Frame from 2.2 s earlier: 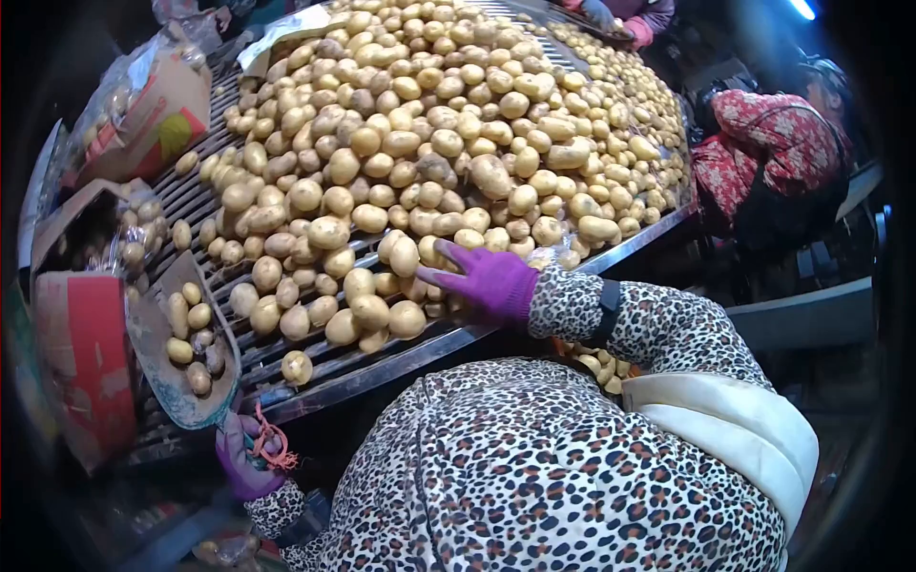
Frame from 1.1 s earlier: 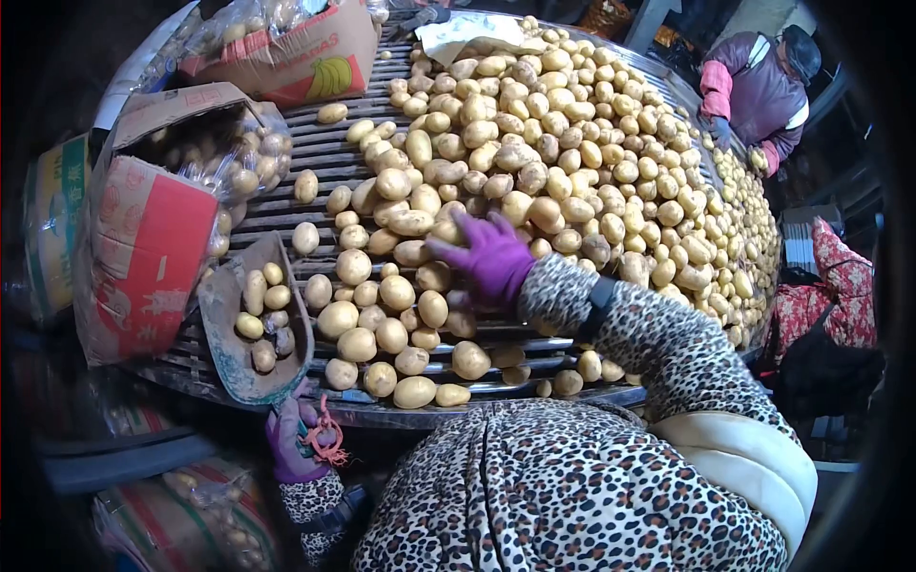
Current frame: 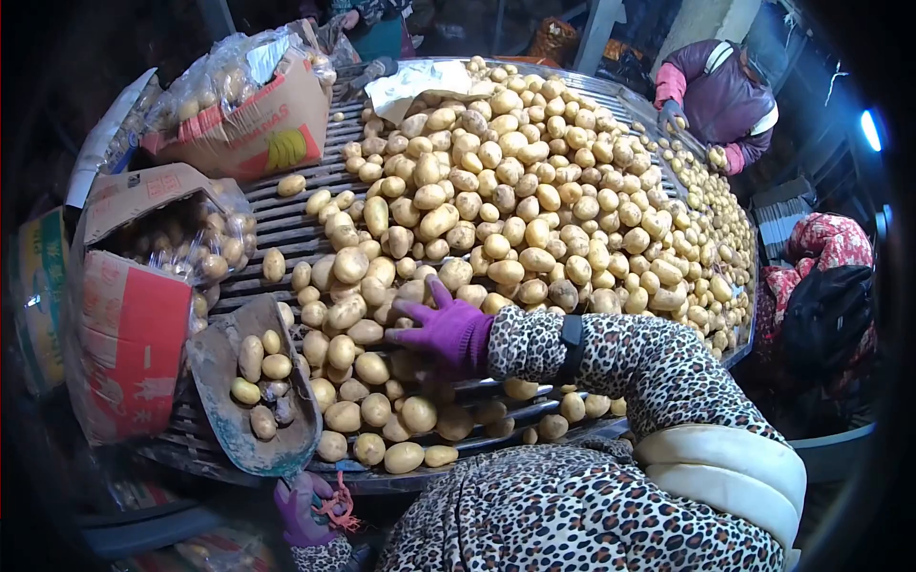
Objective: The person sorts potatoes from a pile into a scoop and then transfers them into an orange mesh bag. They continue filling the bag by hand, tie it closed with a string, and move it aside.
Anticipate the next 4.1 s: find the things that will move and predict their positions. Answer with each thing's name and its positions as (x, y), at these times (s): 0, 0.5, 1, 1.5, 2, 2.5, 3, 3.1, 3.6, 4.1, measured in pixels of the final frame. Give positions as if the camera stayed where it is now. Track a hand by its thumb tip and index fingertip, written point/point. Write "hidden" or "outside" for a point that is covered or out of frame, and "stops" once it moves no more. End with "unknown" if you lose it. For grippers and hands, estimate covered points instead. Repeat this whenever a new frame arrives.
worn teal scoop: (255, 389) (255, 390) (258, 388) (262, 389) (310, 390) (302, 386) (304, 374) (305, 375) (301, 377) (297, 374)
left hand: (298, 481)/(312, 484) (302, 479)/(314, 482) (297, 479)/(308, 485) (302, 481)/(315, 486) (346, 489)/(357, 501) (333, 478)/(351, 491) (332, 472)/(344, 478) stops
right hand: (427, 371)/(393, 332) (411, 258)/(400, 223) (470, 411)/(418, 375) (450, 306)/(428, 276) (415, 317)/(401, 287) (518, 286)/(503, 247) (493, 416)/(464, 386) (517, 408)/(490, 380) (539, 317)/(523, 291) (512, 322)/(496, 295)

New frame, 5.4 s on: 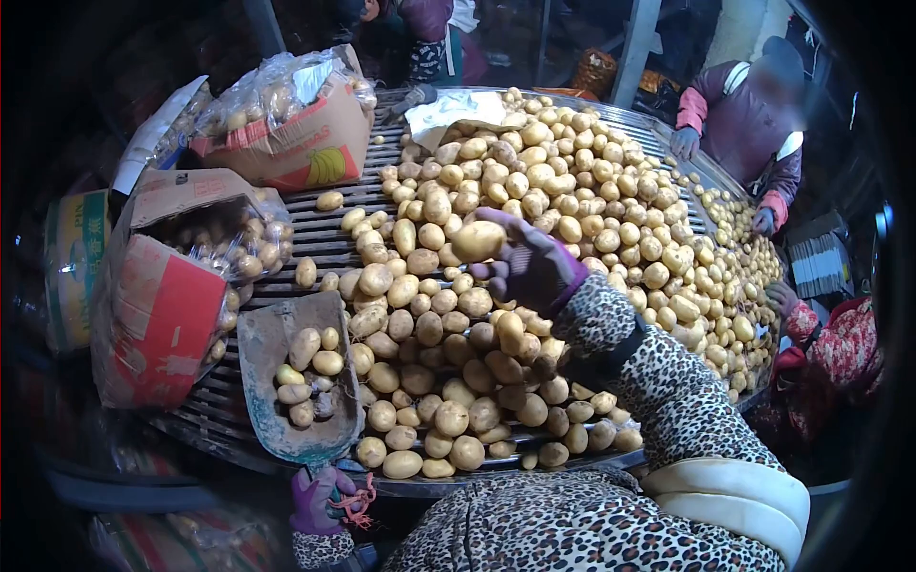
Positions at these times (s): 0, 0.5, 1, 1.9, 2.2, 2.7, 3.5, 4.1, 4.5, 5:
plump golden potato: (478, 240) (390, 319) (435, 365) (329, 397) (288, 368) (333, 414) stops
right hand: (512, 228)/(479, 217) (420, 340)/(397, 252) (431, 371)/(405, 348) (352, 362)/(334, 324) (384, 252)/(370, 222) (438, 303)/(435, 289) (372, 233)/(372, 227) (442, 241)/(436, 207) (446, 362)/(416, 337) (436, 348)/(405, 322)

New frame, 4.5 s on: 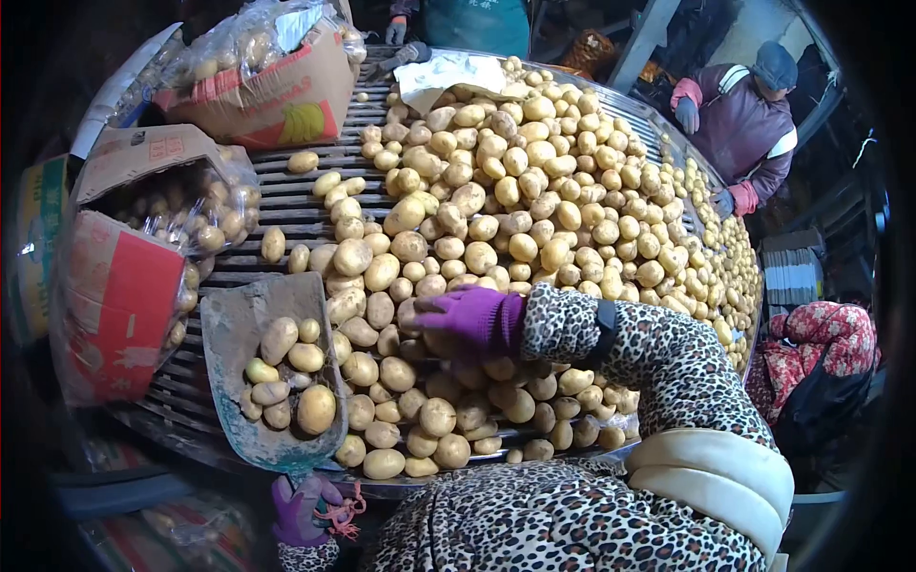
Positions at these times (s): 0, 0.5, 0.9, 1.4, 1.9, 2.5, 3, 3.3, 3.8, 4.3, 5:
long yellow potato: hidden hidden hidden (425, 238) (516, 262) (498, 285) (428, 296) stops
potato with green patch: hidden hidden hidden hidden (428, 203) (428, 203) (428, 203) (413, 201) (401, 234) (271, 354) (273, 380)
right hand: (440, 356)/(407, 328) (431, 342)/(396, 311) (411, 238)/(392, 216) (424, 258)/(426, 239) (535, 224)/(486, 249) (524, 244)/(465, 268) (430, 226)/(420, 210) (416, 217)/(415, 203) (409, 266)/(376, 215) (302, 332)/(275, 270) (500, 332)/(497, 307)

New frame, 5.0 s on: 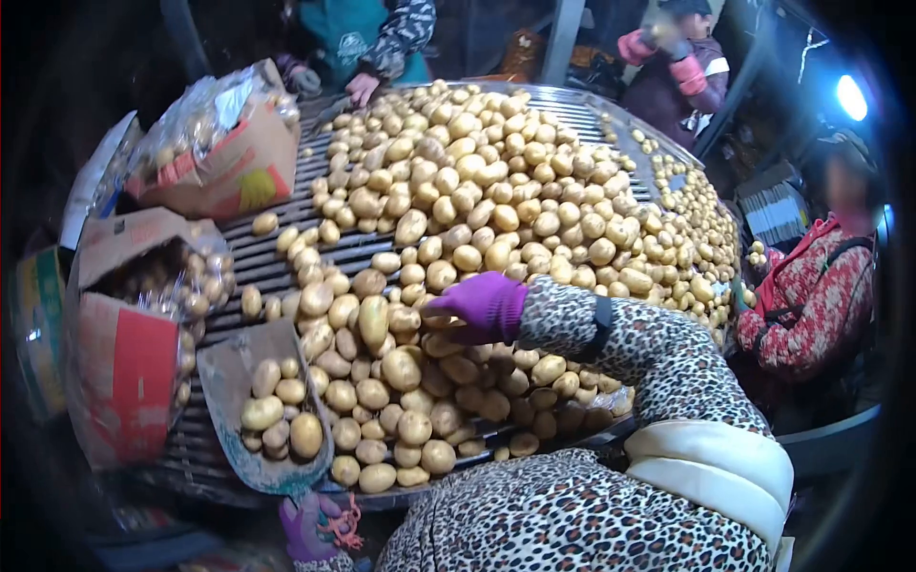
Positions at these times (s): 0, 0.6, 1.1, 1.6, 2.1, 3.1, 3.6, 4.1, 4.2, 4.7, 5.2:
worn teal scoop: (265, 406) (267, 404) (267, 405) (267, 403) (268, 407) (273, 408) (268, 415) (267, 414) (269, 413) (270, 412) (283, 405)
plump golden potato: (305, 435) (309, 434) (306, 429) (311, 430) (307, 428) (317, 440) (308, 454) (292, 453) (290, 448) (310, 446) (307, 430)
round yellow potato: hidden hidden hidden hidden hidden (481, 286) (471, 339) (455, 341) (451, 341) (433, 343) (626, 444)
round speckled potato: hidden hidden hidden hidden hidden hidden hidden (311, 305) (307, 307) (375, 324) (619, 400)
left hand: (304, 500)/(315, 504) (302, 491)/(319, 501) (301, 482)/(320, 495) (305, 487)/(325, 503) (310, 492)/(324, 502) (307, 494)/(324, 504) (306, 499)/(318, 501) (309, 500)/(329, 509) (308, 496)/(328, 507) (309, 496)/(324, 507) (295, 492)/(305, 481)
right hand: (445, 339)/(440, 318) (398, 264)/(384, 242) (447, 192)/(449, 156) (403, 341)/(366, 311) (470, 248)/(468, 211) (507, 228)/(443, 254) (452, 363)/(430, 328) (334, 311)/(302, 300) (330, 314)/(299, 307) (403, 334)/(354, 289) (626, 415)/(627, 374)

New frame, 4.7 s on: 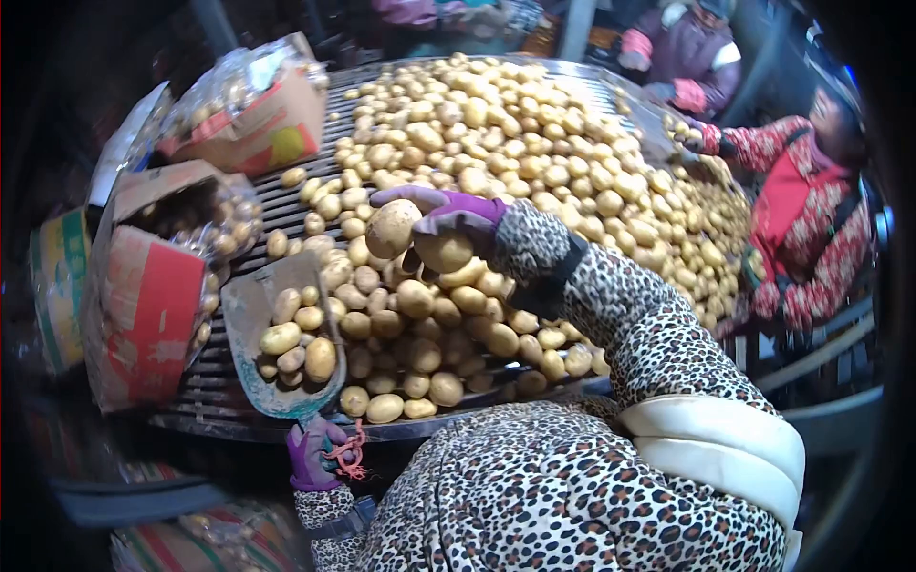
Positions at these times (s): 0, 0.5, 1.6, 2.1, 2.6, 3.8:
worn teal scoop: (285, 336) (288, 330) (275, 332) (280, 344) (260, 360) (236, 375)
plump golden potato: (321, 359) (311, 355) (307, 353) (316, 366) (295, 381) (257, 379)
potato with green patch: (281, 337) (279, 335) (275, 338) (277, 349) (259, 366) (233, 374)
round yellow potato: (444, 249) (633, 389) hidden hidden hidden hidden
round speckled potato: (392, 229) (626, 341) hidden hidden hidden hidden
left hand: (313, 419)/(328, 433) (301, 421)/(312, 411) (302, 412)/(324, 400) (316, 424)/(331, 407) (293, 433)/(311, 420) (215, 453)/(194, 430)
right hand: (416, 233)/(375, 202) (633, 357)/(634, 315) (632, 423)/(645, 408) (658, 396)/(676, 378) (589, 347)/(594, 323) (587, 334)/(588, 318)

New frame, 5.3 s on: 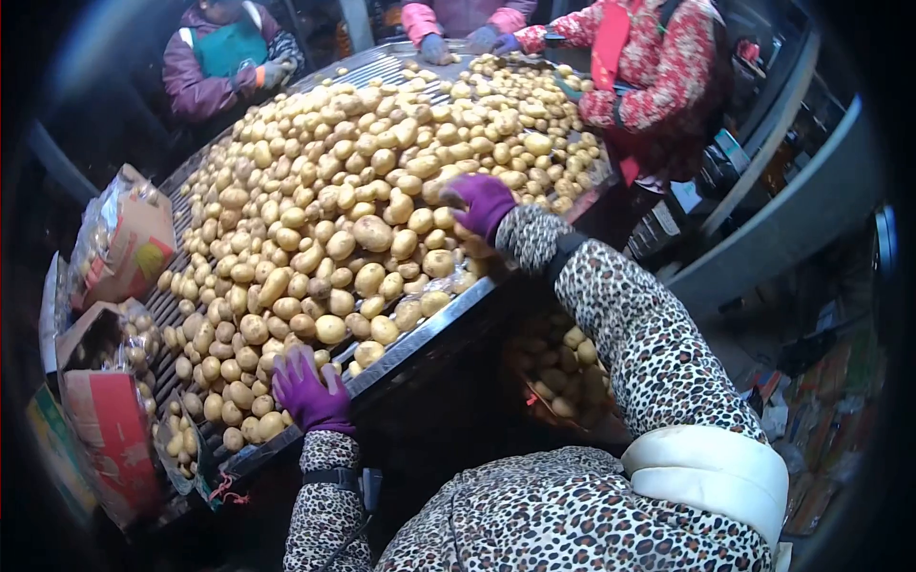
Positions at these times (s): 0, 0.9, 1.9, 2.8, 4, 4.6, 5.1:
large yellow potato: (445, 190) hidden (466, 343) (617, 393) hidden hidden hidden
large brownish oblong potato: (372, 233) (349, 250) (426, 364) (538, 391) (529, 367) (564, 355) (565, 356)
left hand: (329, 370)/(305, 349) (331, 370)/(312, 353) (385, 387)/(371, 364) (552, 360)/(565, 372) (535, 345)/(534, 346) (519, 375)/(523, 379) (514, 371)/(518, 376)
right hand: (449, 211)/(444, 195) (355, 275)/(350, 234) (440, 396)/(419, 346) (654, 390)/(629, 380) (645, 418)/(637, 413) (561, 371)/(568, 340) (565, 370)/(572, 340)

